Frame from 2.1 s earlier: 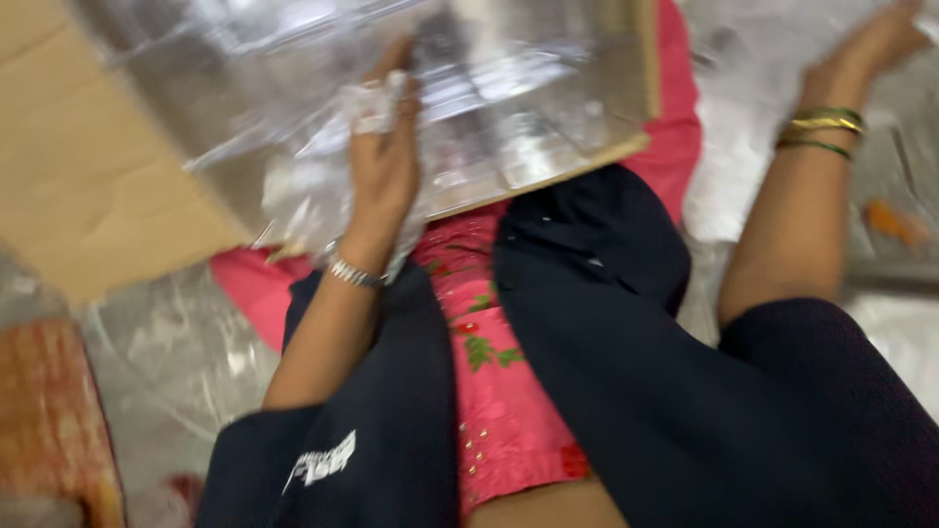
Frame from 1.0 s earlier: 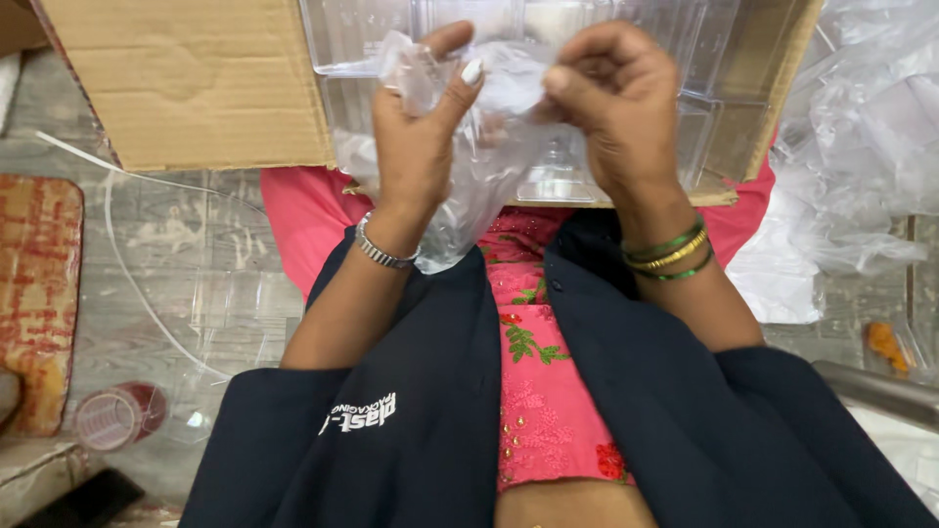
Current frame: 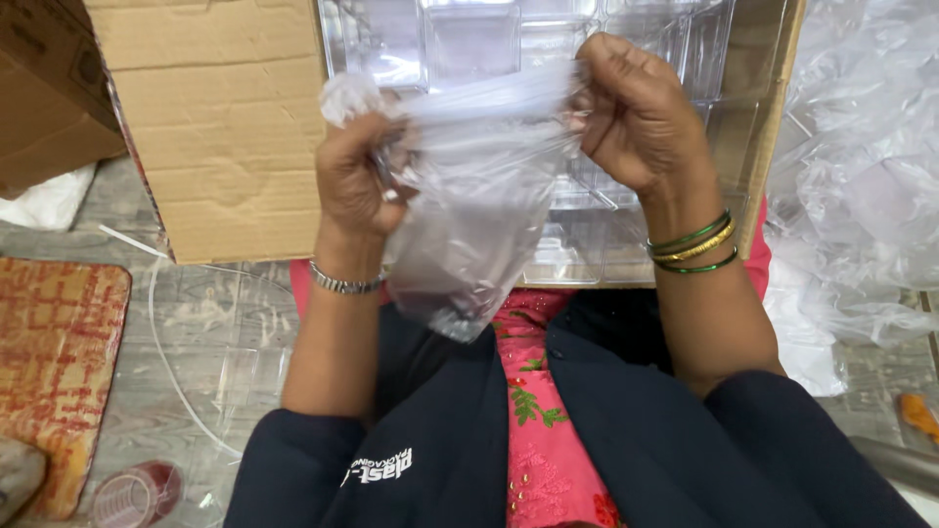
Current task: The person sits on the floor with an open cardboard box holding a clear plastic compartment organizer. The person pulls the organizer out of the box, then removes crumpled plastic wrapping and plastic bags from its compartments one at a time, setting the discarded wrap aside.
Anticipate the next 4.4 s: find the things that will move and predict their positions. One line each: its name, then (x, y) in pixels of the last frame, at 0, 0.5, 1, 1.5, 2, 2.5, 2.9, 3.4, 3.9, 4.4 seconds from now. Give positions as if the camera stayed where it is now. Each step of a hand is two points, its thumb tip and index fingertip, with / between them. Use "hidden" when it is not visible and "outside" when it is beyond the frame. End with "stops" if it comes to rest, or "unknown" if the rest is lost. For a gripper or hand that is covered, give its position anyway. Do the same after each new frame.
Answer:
clear plastic bag: (472, 205) (493, 151) (479, 131) (570, 223) (664, 287) (897, 219) (936, 246) hidden hidden hidden
clear plastic bag: (352, 103) (326, 159) (344, 148) (388, 189) (470, 215) (481, 235) (525, 248) (503, 230) (503, 242) (455, 218)
clear plastic container: hidden (474, 62) (486, 69) (542, 168) (665, 250) (896, 201) hidden hidden hidden hidden
left hand: (377, 96)/(392, 115) (443, 60)/(417, 23) (439, 17)/(411, 0) (487, 99)/(502, 94) (577, 154)/(569, 147) (562, 158)/(569, 118) (581, 179)/(596, 144) (489, 166)/(489, 157) (459, 149)/(481, 165) (409, 134)/(398, 144)
right hand: (589, 68)/(592, 71) (523, 25)/(516, 27) outside (571, 91)/(542, 70) (734, 247)/(711, 172) (925, 207)/outside (628, 192)/(637, 158) (565, 169)/(566, 158) (595, 163)/(572, 185) (492, 123)/(487, 104)

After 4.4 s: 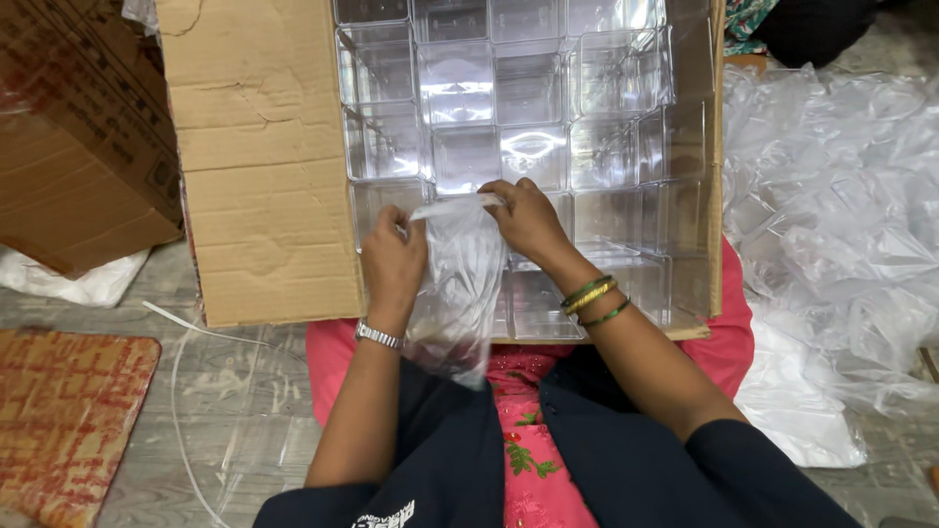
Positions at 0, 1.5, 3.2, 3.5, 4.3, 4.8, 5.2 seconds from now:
left hand: (416, 217)/(407, 225) (506, 257)/(500, 227) (497, 264)/(493, 253) (523, 263)/(517, 251) stops

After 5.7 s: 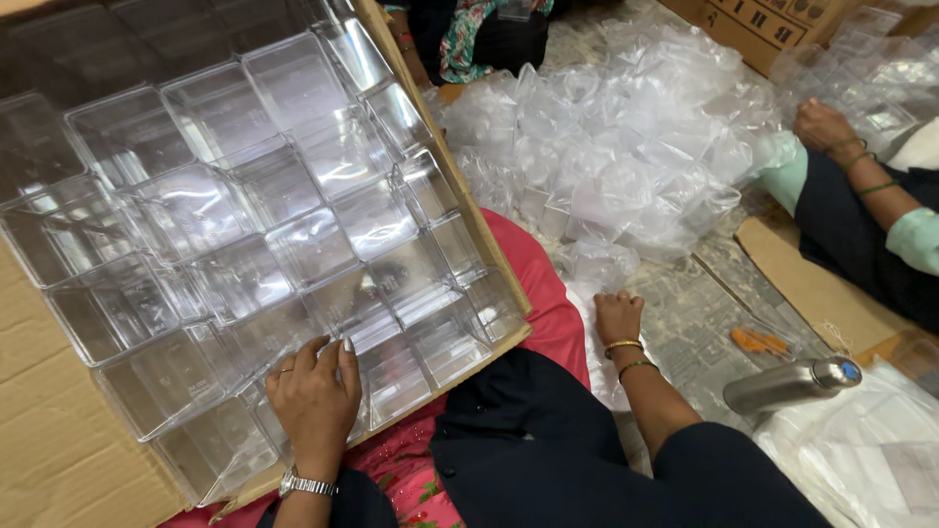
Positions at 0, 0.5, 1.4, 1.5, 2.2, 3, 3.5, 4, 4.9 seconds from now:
bunch of plastic bags: hidden hidden hidden hidden hidden (680, 279) (652, 331) (714, 339) (647, 298)
left hand: (346, 343)/(337, 345) (344, 346)/(339, 347) (343, 346)/(337, 349) (343, 346)/(337, 349) (342, 346)/(335, 351) (394, 330)/(357, 296) (654, 373)/(615, 278) (693, 348)/(658, 257) (609, 278)/(613, 271)
right hand: (603, 303)/(599, 303) (608, 305)/(602, 303) (600, 314)/(606, 304) (593, 320)/(605, 309) (609, 322)/(616, 309) (717, 288)/(716, 273) (675, 327)/(668, 317) (740, 319)/(735, 313) (680, 280)/(676, 253)

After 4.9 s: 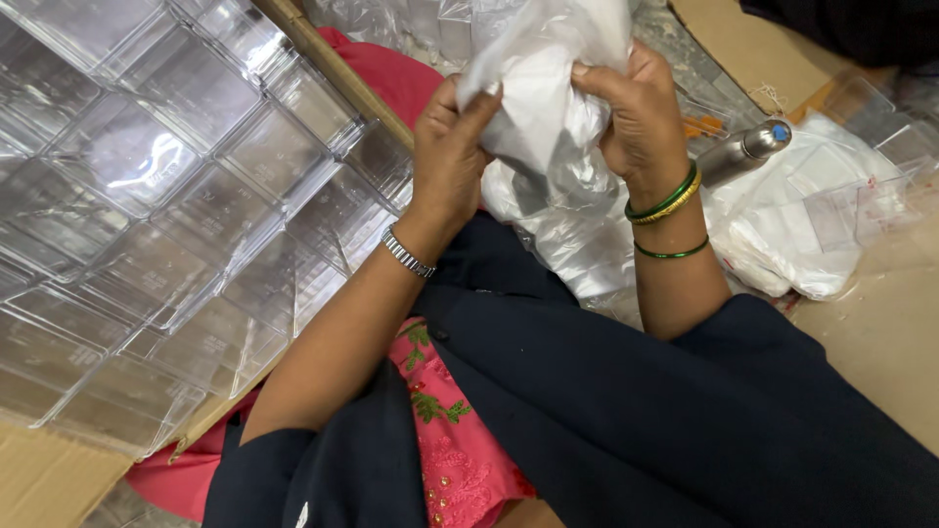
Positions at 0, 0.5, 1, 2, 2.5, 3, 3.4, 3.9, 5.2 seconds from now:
bunch of plastic bags: (546, 103) (522, 81) (430, 29) (369, 96) (157, 301) (156, 283) (243, 278) (238, 292) (216, 365)
left hand: (496, 89)/(503, 79) (521, 98)/(518, 77) (395, 34)/outside (342, 213)/(344, 200) (100, 272)/(145, 237) (85, 246)/(66, 218) (190, 250)/(143, 227) (260, 259)/(245, 236) (209, 275)/(175, 266)
right hand: (579, 69)/(571, 34) (544, 99)/(544, 41) (562, 185)/(548, 133) outside (220, 343)/(182, 348) (348, 388)/(262, 395) (224, 141)/(226, 144) (247, 316)/(236, 302) (255, 317)/(232, 266)

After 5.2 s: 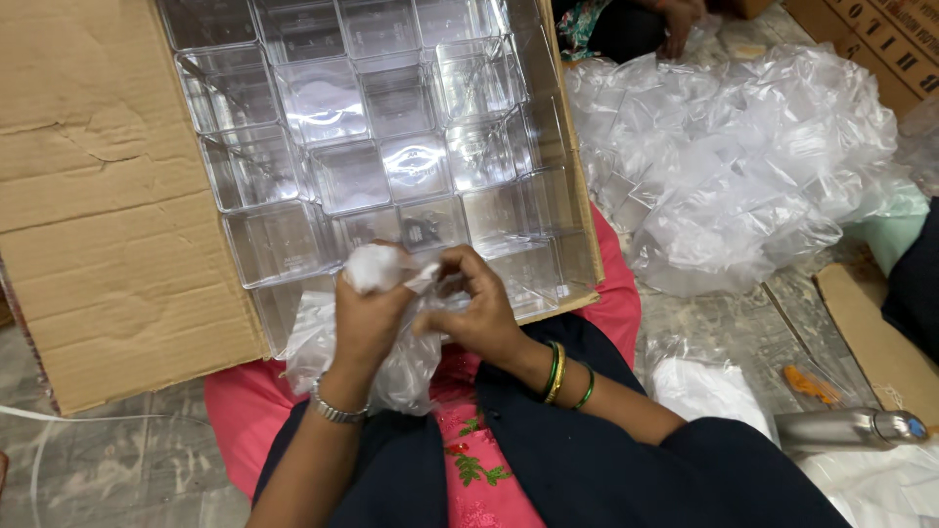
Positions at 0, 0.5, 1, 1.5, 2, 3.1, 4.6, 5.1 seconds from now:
bunch of plastic bags: (374, 330) (365, 349) (375, 339) (376, 338) (326, 419) (264, 395) (308, 333) (318, 314)
clear plastic bag: hidden (437, 321) (427, 329) (439, 348) (428, 402) (350, 335) hidden hidden
left hand: (419, 268)/(402, 250) (420, 299)/(403, 287) (441, 294)/(426, 283) (441, 296)/(431, 297) (370, 376)/(368, 363) (303, 346)/(306, 319) (336, 317)/(316, 291) (318, 297)/(323, 289)
right hand: (422, 314)/(431, 272) (461, 289)/(468, 275) (481, 283)/(488, 259) (493, 284)/(487, 292) (488, 374)/(504, 358) (417, 294)/(407, 260) unknown

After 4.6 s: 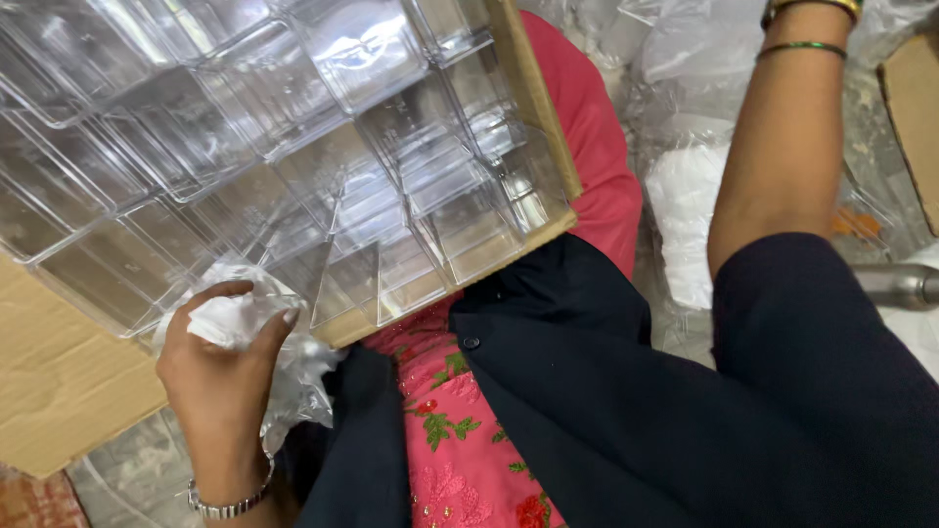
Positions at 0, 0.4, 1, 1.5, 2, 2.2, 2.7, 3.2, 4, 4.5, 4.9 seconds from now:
bunch of plastic bags: (257, 345) (254, 328) (270, 343) (300, 293) (379, 252) (385, 212) (377, 219) (315, 257) (285, 332) (319, 315) (313, 301)
clear plastic bag: hidden hidden hidden (377, 275) (434, 192) (444, 164) (402, 139) (411, 299) hidden hidden hidden
clear plastic container: hidden hidden hidden hidden hidden hidden (391, 103) (432, 316) hidden hidden hidden
left hand: (282, 314)/(244, 293) (245, 309)/(247, 297) (290, 291)/(259, 285) (340, 242)/(302, 226) (361, 194)/(372, 164) (348, 120)/(361, 131) (329, 114)/(331, 128) (353, 185)/(354, 197) (248, 276)/(267, 249) (248, 286)/(274, 226) (325, 259)/(288, 246)

